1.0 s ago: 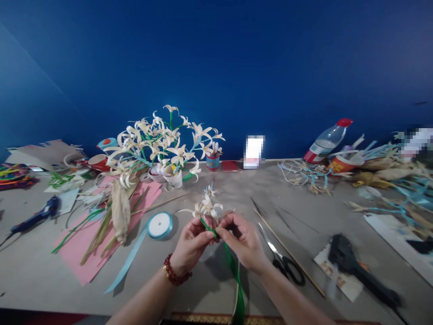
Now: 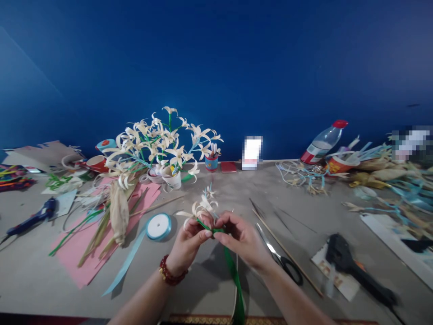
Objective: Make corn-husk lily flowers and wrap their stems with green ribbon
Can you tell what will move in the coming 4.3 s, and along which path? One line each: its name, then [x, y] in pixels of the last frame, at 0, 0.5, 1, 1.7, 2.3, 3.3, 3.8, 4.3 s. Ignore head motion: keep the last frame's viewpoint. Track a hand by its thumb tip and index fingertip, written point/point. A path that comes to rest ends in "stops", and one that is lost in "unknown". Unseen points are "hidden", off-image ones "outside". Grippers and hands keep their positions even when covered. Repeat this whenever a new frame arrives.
corn-husk lily flower sprig: [204, 217] [204, 217] [206, 216] [205, 215] [211, 210] [212, 216] stops
green ribbon: [233, 271] [237, 275] [241, 285] [244, 283] [244, 272] stops
left hand: [212, 231]/[209, 229] [211, 232]/[206, 229] [211, 226]/[210, 226] [210, 222]/[210, 226] [216, 226]/[215, 232] stops
right hand: [216, 234]/[218, 229] [218, 233]/[215, 235] [219, 232]/[216, 236] [220, 232]/[213, 227] [223, 220]/[226, 209] [219, 224]/[221, 224] stops

